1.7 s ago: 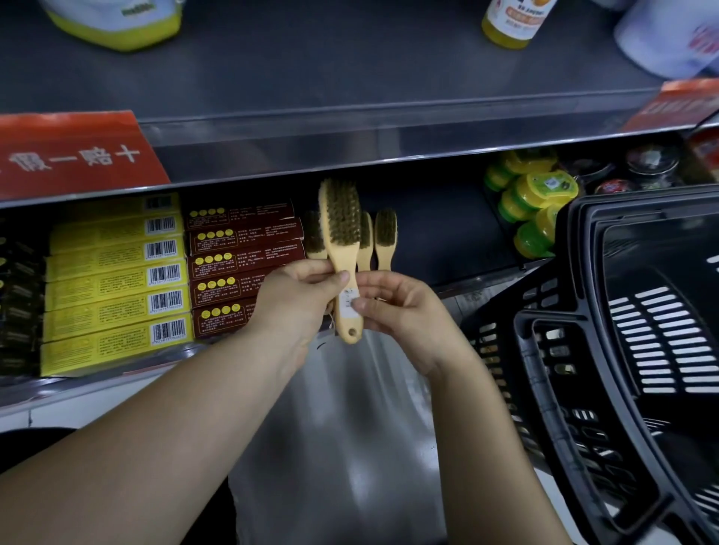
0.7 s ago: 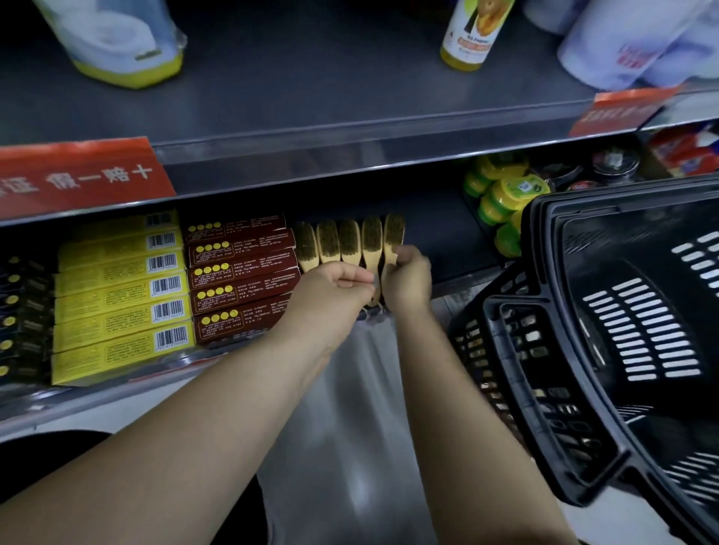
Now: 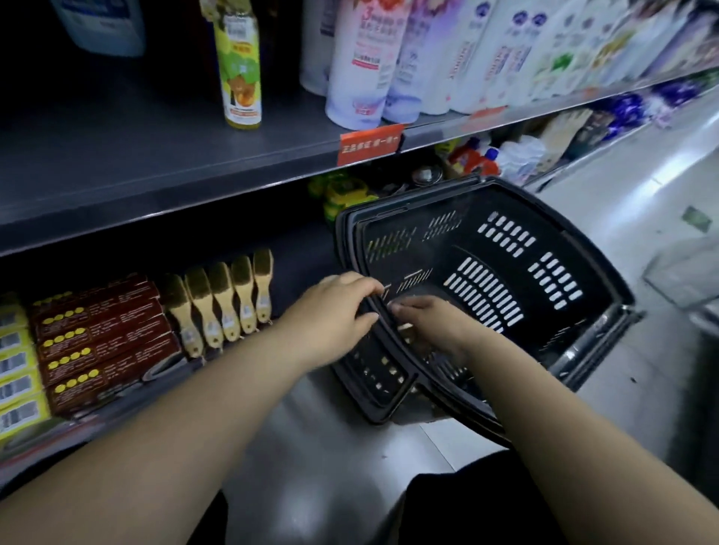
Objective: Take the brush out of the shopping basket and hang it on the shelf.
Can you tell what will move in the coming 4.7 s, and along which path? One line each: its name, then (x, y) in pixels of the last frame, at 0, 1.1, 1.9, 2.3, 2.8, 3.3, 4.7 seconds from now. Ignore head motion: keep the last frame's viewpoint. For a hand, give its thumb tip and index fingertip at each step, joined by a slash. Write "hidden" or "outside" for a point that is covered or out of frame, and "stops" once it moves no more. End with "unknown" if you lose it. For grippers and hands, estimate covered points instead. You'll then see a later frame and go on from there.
wooden brush with black bristles: hidden hidden (344, 278) (344, 267) (340, 264) (317, 254) (355, 246)
wooden brush with black bristles: hidden hidden (363, 330) (361, 328) (390, 266) (353, 252) (383, 243)
black plastic shopping basket: (477, 298) (441, 338) (479, 299) stops
left hand: (381, 304)/(388, 276) (370, 296)/(371, 301) (375, 257)/(361, 273) (355, 239)/(374, 266) (359, 269)/(362, 258) (357, 273)/(360, 261) (388, 262)/(392, 245)
right hand: (390, 309)/(384, 320) (384, 359)/(389, 360) (373, 315)/(368, 322) (344, 353)/(344, 353) (376, 312)/(371, 298) (355, 304)/(344, 313) (435, 281)/(420, 255)

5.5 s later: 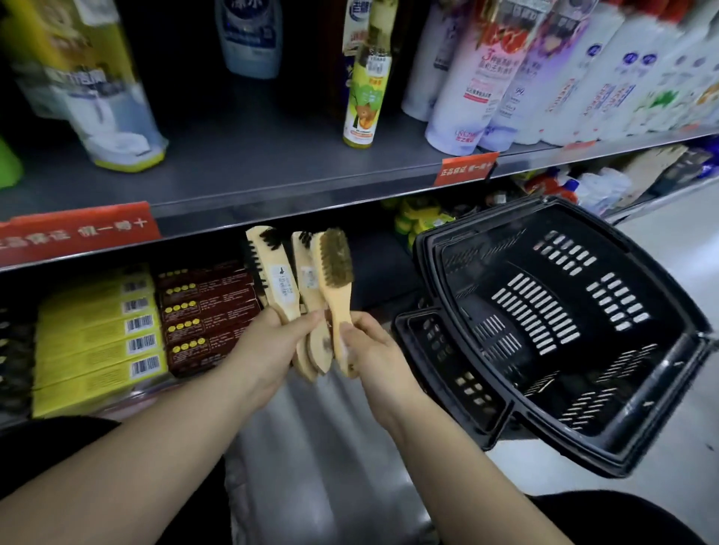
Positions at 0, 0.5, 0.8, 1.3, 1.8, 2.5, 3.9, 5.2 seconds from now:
wooden brush with black bristles: (283, 298) (289, 299) (303, 285) (297, 292) (303, 288) (320, 280) (394, 251) (390, 249)
wooden brush with black bristles: (311, 294) (313, 296) (324, 286) (316, 291) (321, 286) (373, 268) stops
wooden brush with brown and white bristles: (337, 294) (350, 292) (367, 288) (356, 281) (352, 280) (354, 269) stops
left hand: (321, 312)/(322, 303) (320, 314)/(315, 306) (328, 302)/(328, 298) (320, 305)/(318, 299) (325, 299)/(324, 290) (324, 292)/(337, 281) (359, 284)/(369, 271) (364, 267)/(375, 263)
right hand: (343, 327)/(324, 328) (340, 322)/(337, 304) (365, 312)/(364, 297) (360, 294)/(354, 290) (354, 294)/(349, 286) (371, 284)/(374, 281) (390, 273)/(389, 270) (364, 270)/(372, 250)

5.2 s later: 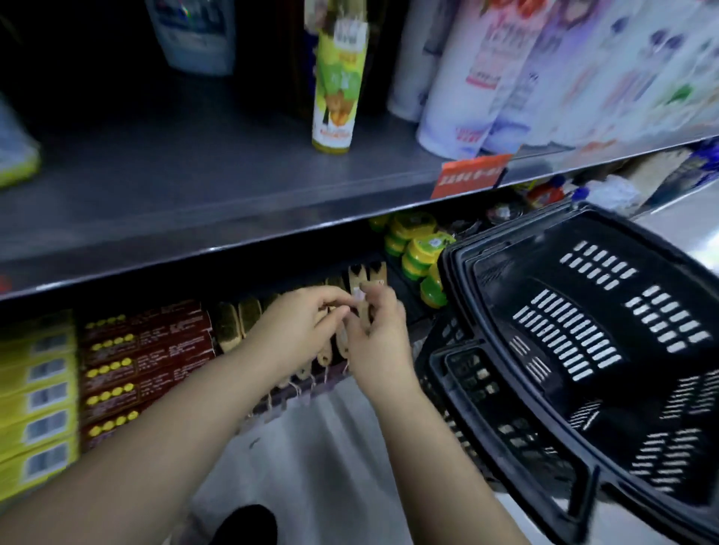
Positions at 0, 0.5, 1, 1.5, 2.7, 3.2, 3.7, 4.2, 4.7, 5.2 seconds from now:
wooden brush with brown and white bristles: hidden hidden hidden hidden (476, 286) (483, 292) (495, 288) (490, 277) (484, 277) (474, 265)
wooden brush with brown and white bristles: hidden hidden hidden hidden hidden (535, 292) (532, 284) (528, 270) (516, 267) (505, 263)
black plastic shopping basket: (584, 354) (568, 343) (544, 366) (538, 377) (566, 373) stops
left hand: (348, 306)/(362, 299) (515, 330)/(521, 313) (533, 355)/(492, 354) (518, 351)/(482, 361) (478, 298)/(494, 289) (518, 296)/(506, 294) (540, 295)/(510, 294) (512, 280)/(512, 279) (506, 286)/(511, 276) (497, 277)/(499, 264)
right hand: (348, 310)/(357, 282) (519, 355)/(516, 364) (509, 392)/(508, 394) (485, 414)/(476, 420) (439, 423)/(435, 429) (547, 341)/(513, 313) (544, 330)/(513, 317) (526, 318)/(515, 309) (517, 317)/(503, 293) (499, 332)/(489, 315)

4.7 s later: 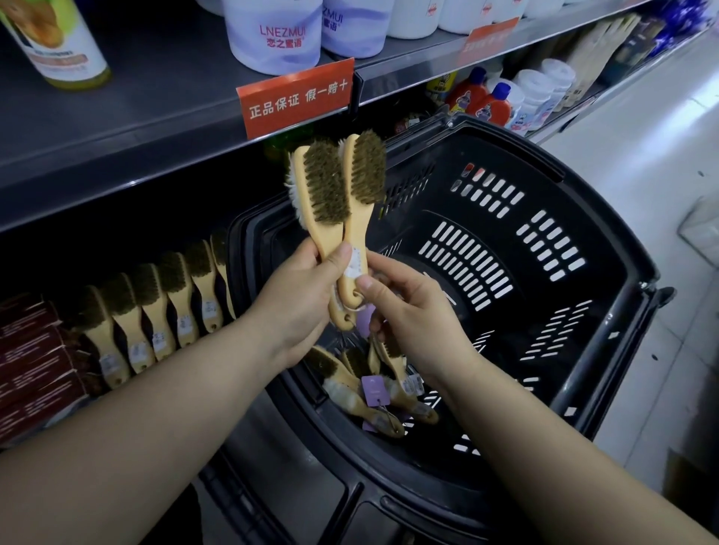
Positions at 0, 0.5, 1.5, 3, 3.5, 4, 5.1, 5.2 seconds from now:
wooden brush with brown and white bristles: (326, 234) (312, 222) (318, 236) hidden (305, 238) (140, 303) outside outside
wooden brush with brown and white bristles: (358, 218) (349, 214) (349, 230) hidden (344, 240) (208, 288) outside outside
wooden brush with brown and white bristles: hidden hidden (408, 242) hidden (363, 262) (154, 392) outside outside
wooden brush with brown and white bristles: hidden hidden hidden hidden (416, 298) (341, 311) (91, 340) (77, 330)
left hand: (348, 243)/(362, 227) (338, 234)/(345, 216) (348, 260)/(354, 238) unknown
right hand: (358, 279)/(346, 252) (341, 298)/(344, 274) (398, 276)/(392, 282) unknown

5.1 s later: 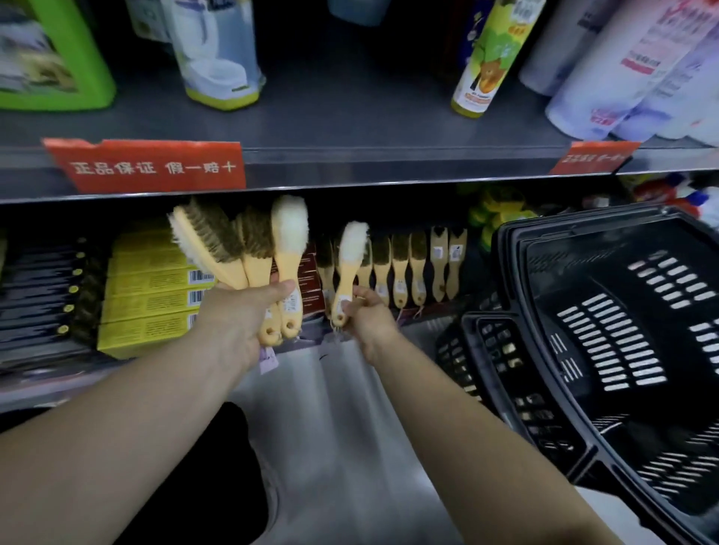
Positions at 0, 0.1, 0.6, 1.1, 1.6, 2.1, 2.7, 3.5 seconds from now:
wooden brush with brown and white bristles: (224, 267) (218, 275) (227, 269) (256, 265) (265, 253) (277, 258) (293, 259) (322, 256)
wooden brush with brown and white bristles: (258, 270) (252, 274) (259, 266) (286, 262) (294, 255) (306, 258) (375, 257) (365, 262)
wooden brush with brown and white bristles: (289, 265) (283, 272) (288, 263) (313, 260) (356, 259) (346, 260) stops
wooden brush with brown and white bristles: (348, 273) (337, 263) (328, 262) stops
left hand: (296, 279)/(277, 277) (290, 285)/(271, 283) (293, 277)/(275, 273) (318, 272)/(300, 270) (302, 255)/(308, 261) (315, 262)/(310, 259) (308, 271)/(319, 262) (339, 267)/(338, 254)
right hand: (343, 305)/(343, 293) (338, 293)/(338, 283) (337, 288)/(336, 273) (343, 258)/(328, 267) (355, 267)/(359, 263) (362, 260)/(354, 261) (368, 274)/(367, 277) (335, 280)/(328, 277)

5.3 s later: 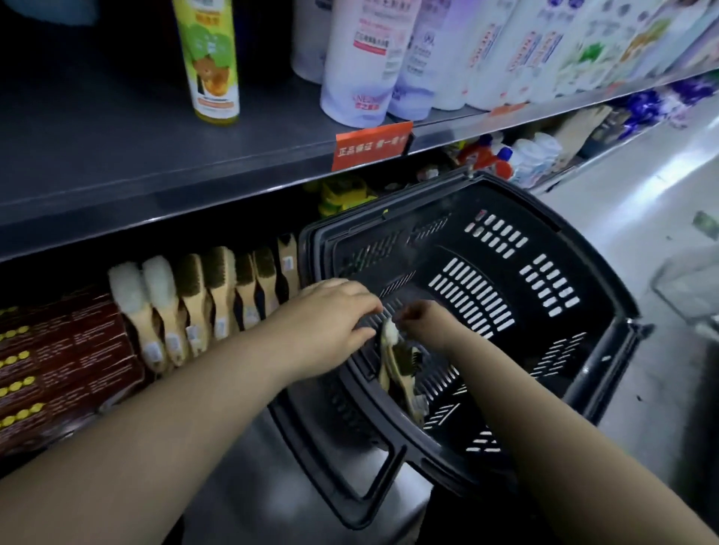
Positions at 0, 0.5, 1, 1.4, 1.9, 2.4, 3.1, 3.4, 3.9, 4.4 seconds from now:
wooden brush with brown and white bristles: (388, 351) (388, 351) (382, 352) (395, 309) (370, 256) (369, 255) (354, 258) (354, 265) (346, 252) (338, 247)
wooden brush with brown and white bristles: hidden hidden hidden (374, 388) (374, 388) (381, 346) (390, 284) (397, 282) (370, 252) (363, 251)
wooden brush with brown bristles: hidden hidden hidden (345, 393) (345, 393) (345, 393) (345, 393) (345, 393) (345, 393) (325, 414)
black plastic shopping basket: (466, 326) (457, 312) (440, 326) (439, 332) stops
left hand: (385, 319)/(393, 297) (397, 320)/(367, 334) (400, 340)/(382, 341) (385, 298)/(381, 267) (386, 279)/(362, 258) (371, 260)/(393, 279) (375, 266)/(378, 269) (370, 270)/(379, 273) (369, 289)/(371, 270) (367, 277)/(365, 272)

